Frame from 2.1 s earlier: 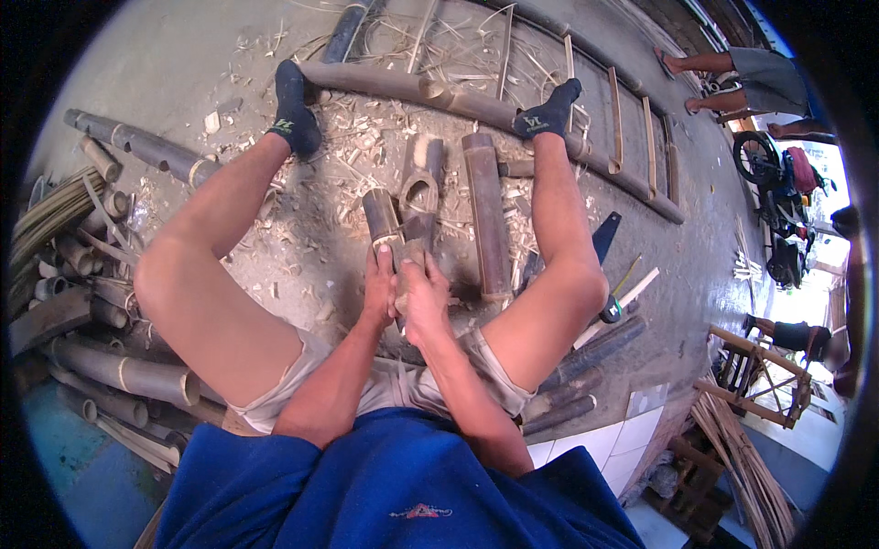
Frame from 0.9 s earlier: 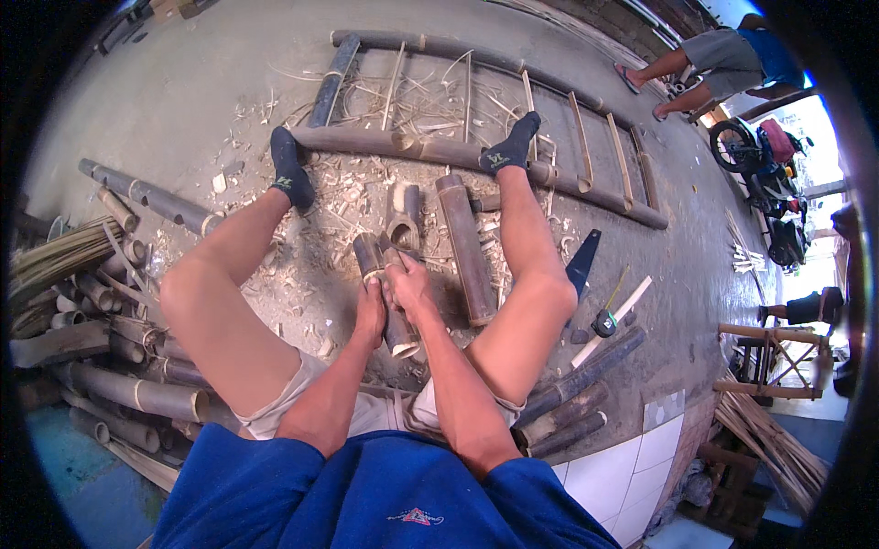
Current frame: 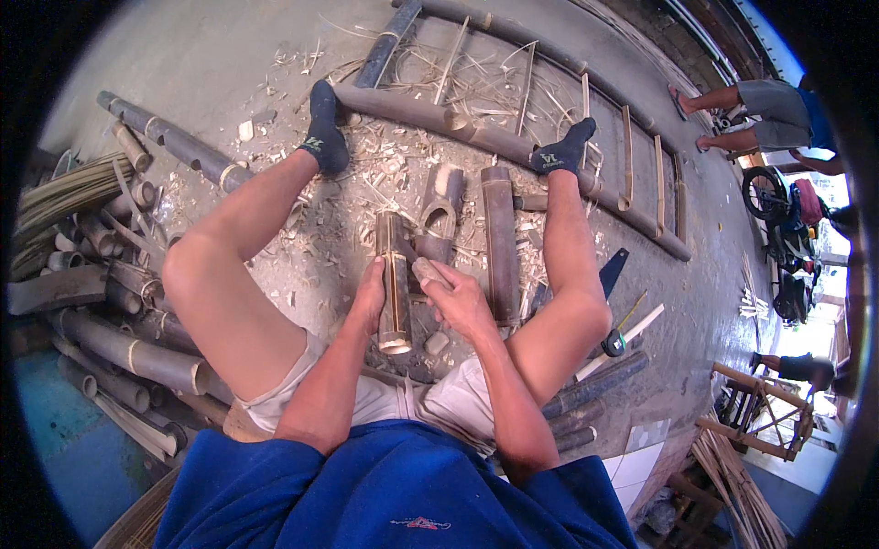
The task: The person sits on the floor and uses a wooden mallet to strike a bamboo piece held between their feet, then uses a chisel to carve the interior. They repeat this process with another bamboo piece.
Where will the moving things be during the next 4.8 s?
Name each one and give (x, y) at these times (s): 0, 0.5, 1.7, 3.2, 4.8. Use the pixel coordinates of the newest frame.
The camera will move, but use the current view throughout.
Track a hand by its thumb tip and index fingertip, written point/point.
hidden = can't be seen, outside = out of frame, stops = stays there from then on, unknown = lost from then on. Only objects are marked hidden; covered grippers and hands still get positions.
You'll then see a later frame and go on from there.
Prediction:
short slit bamboo tube: (393, 281) (393, 282) (395, 283) (406, 278) (413, 222)
wooden-handled broad carving knife: (422, 268) (415, 269) (414, 287) (428, 290) (665, 324)
left hand: (378, 258)/(393, 262) (379, 256)/(393, 266) (381, 258)/(394, 265) (397, 259)/(398, 258) (391, 235)/(410, 203)
right hand: (424, 283)/(427, 265) (413, 278)/(420, 260) (416, 294)/(422, 274) (428, 306)/(438, 276) (666, 349)/(669, 326)

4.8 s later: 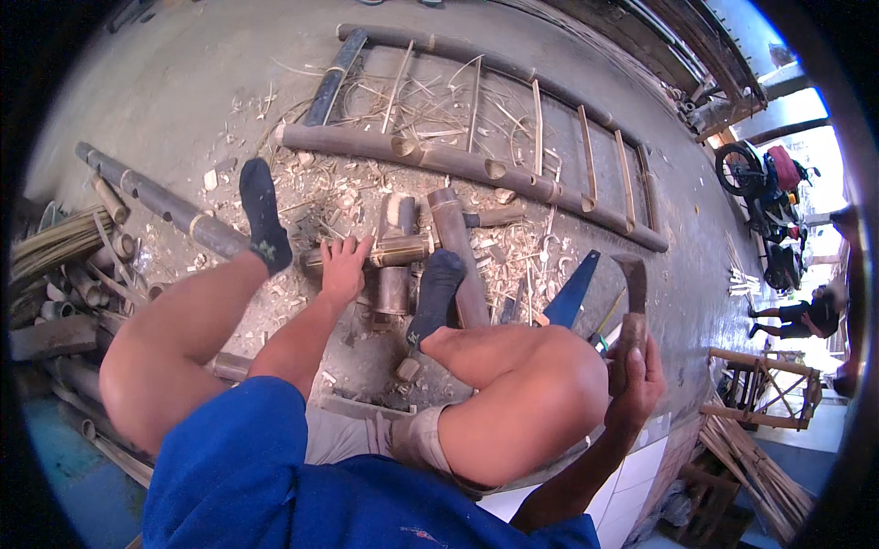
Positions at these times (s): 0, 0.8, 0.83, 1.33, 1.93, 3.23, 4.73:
wooden-handled broad carving knife: (633, 323) (408, 211) (396, 201) (355, 202) (369, 210) (357, 227) (354, 207)
thick bamboo tube mallet: (459, 258) (459, 258) (459, 258) (471, 263) (492, 145) (415, 209) (470, 234)
left hand: (354, 268)/(368, 235) (404, 236)/(397, 212) (400, 228)/(392, 207) (379, 205)/(374, 215) (390, 219)/(382, 217) (379, 236)/(374, 236) (378, 211)/(368, 206)
right hand: (636, 348)/(639, 323) (471, 218)/(457, 217) (470, 228)/(471, 223) (469, 300)/(491, 286) (476, 237)/(515, 188) (440, 277)/(463, 212) (459, 305)/(499, 260)

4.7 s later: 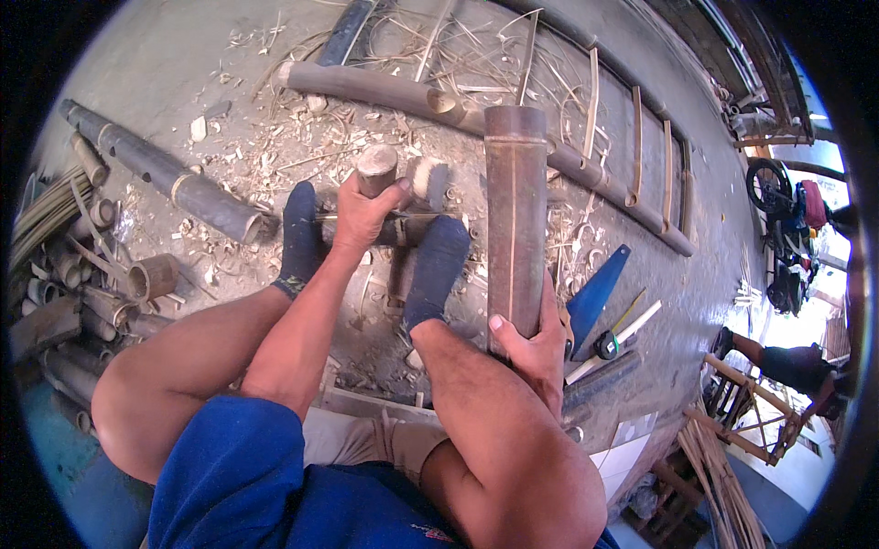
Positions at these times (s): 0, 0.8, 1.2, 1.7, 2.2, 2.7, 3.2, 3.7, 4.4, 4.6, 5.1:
short slit bamboo tube: (394, 229) (394, 229) (394, 229) (394, 229) (394, 229) (394, 229) (394, 229) (397, 235) (386, 225) (356, 215) (353, 252)
wooden-handled broad carving knife: (375, 174) (373, 177) (372, 196) (370, 214) (372, 206) (371, 195) (381, 190) (379, 242) (396, 269) (399, 275) (370, 292)
thick bamboo tube mallet: (516, 231) (516, 232) (488, 156) (388, 182) (381, 124) (429, 170) (517, 314) (492, 395) stops
left hand: (406, 184)/(393, 173) (404, 187)/(391, 174) (402, 206)/(393, 190) (404, 219)/(395, 194) (400, 212)/(393, 194) (399, 208)/(387, 194) (396, 217)/(362, 194) (366, 248)/(367, 225) (338, 212)/(343, 210) (346, 181)/(315, 160) (347, 187)/(326, 158)
right hand: (495, 318)/(544, 267) (496, 321)/(545, 268) (494, 303)/(542, 220) (484, 291)/(489, 191) (466, 281)/(492, 172) (485, 279)/(509, 196) (529, 389)/(557, 373) (661, 389)/(666, 373) (396, 302)/(410, 261) (409, 310)/(415, 269) (365, 322)/(377, 295)

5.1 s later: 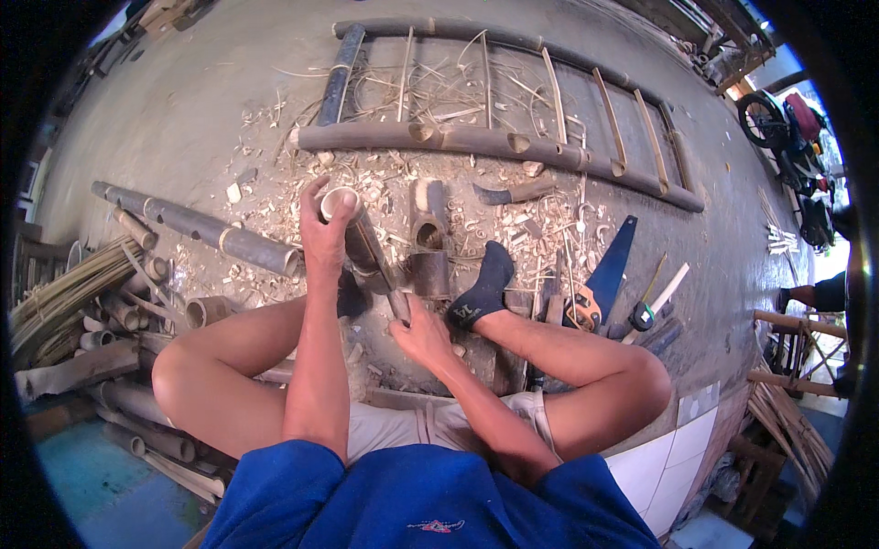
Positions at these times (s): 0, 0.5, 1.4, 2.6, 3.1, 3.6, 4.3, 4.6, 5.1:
short slit bamboo tube: (360, 242) (364, 243) (353, 249) (352, 247) (351, 250) (336, 249) (328, 246) (336, 242) (345, 240)
wooden-handled broad carving knife: (394, 296) (395, 294) (401, 310) (386, 301) (400, 309) (418, 317) (414, 312) (388, 289) (390, 288)
left hand: (350, 200)/(335, 188) (344, 211)/(347, 196) (312, 214)/(325, 200) (305, 217)/(314, 202) (301, 219)/(317, 206) (269, 213)/(291, 206) (264, 213)/(285, 206) (276, 207)/(296, 200) (300, 199)/(320, 196)
right hand: (393, 321)/(402, 300) (388, 307)/(403, 295) (399, 334)/(415, 318) (380, 314)/(397, 301) (399, 325)/(412, 317) (411, 331)/(422, 317) (412, 329)/(422, 313) (390, 307)/(397, 289) (388, 304)/(398, 285)

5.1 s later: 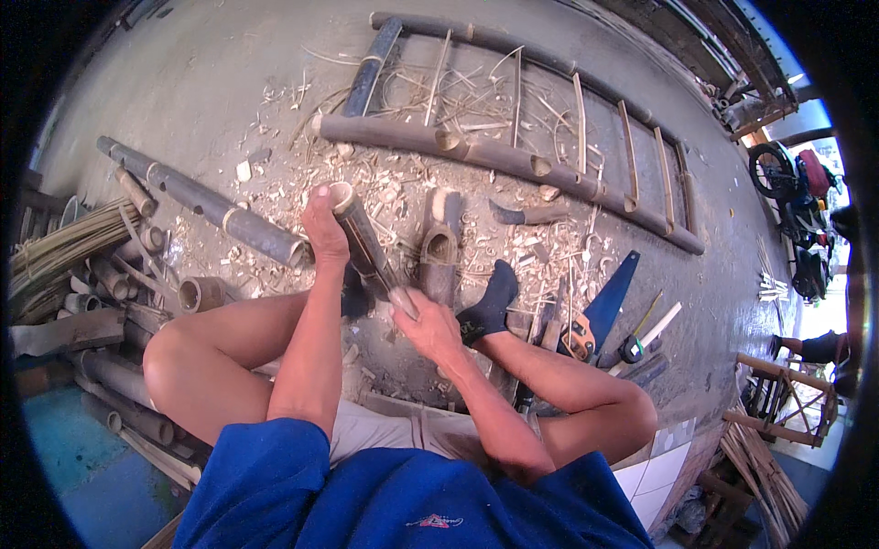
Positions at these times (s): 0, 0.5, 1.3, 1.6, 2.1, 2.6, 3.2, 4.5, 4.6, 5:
short slit bamboo tube: (363, 242) (360, 232) (358, 234) (361, 236) (361, 237) (357, 237) (341, 243) (417, 286) (423, 287) (468, 293)
wooden-handled broad carving knife: (398, 295) (392, 292) (392, 299) (418, 332) (402, 254) (412, 292) (433, 331) hidden hidden (441, 358)
left hand: (318, 191)/(338, 191) (327, 180)/(347, 184) (321, 174)/(338, 179) (321, 174)/(339, 179) (328, 179)/(345, 182) (312, 178)/(331, 183) (299, 202)/(295, 201) (356, 252)/(378, 248) (370, 259)/(376, 241) (429, 297)/(415, 237)
right hand: (395, 312)/(406, 293) (404, 327)/(409, 284) (419, 331)/(402, 296) (431, 352)/(422, 322) (414, 263)/(403, 268) (419, 293)/(409, 300) (430, 331)/(424, 337) (405, 316)/(440, 270) (410, 315)/(446, 269) (440, 317)/(490, 268)

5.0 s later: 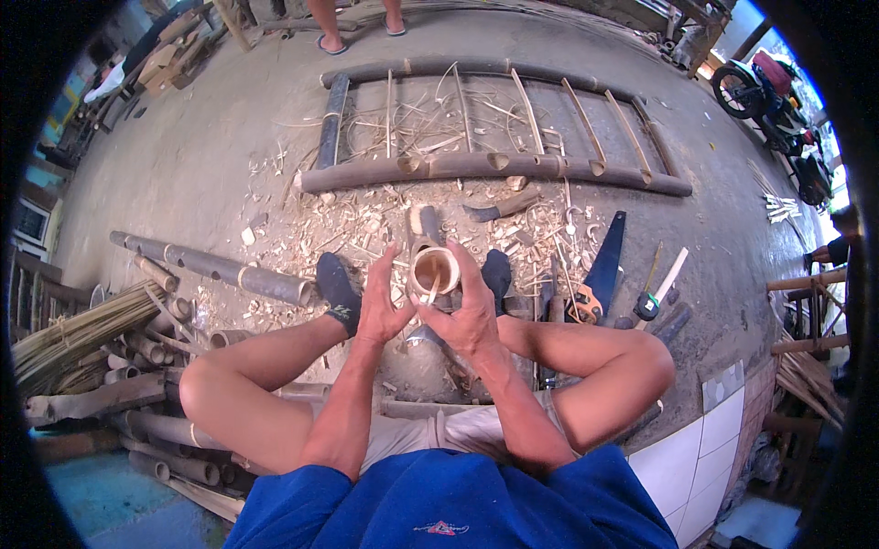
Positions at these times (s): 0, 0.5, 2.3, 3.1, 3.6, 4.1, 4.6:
short slit bamboo tube: (434, 274) (358, 262) (399, 276) (228, 326) (295, 339) (287, 340) hidden
wooden-handled broad carving knife: (437, 346) (437, 346) (437, 346) (474, 361) (718, 308) (545, 327) (469, 331)
left hand: (420, 299)/(395, 250) (394, 283)/(374, 269) (343, 240)/(356, 229) (200, 292)/(192, 298) (285, 310)/(257, 325) (346, 362)/(323, 344) (336, 351)/(318, 331)
right hand: (419, 303)/(445, 246) (497, 257)/(490, 239) (479, 300)/(454, 314) (456, 342)/(466, 342) (719, 299)/(704, 290) (607, 311)/(614, 303) (470, 350)/(485, 348)

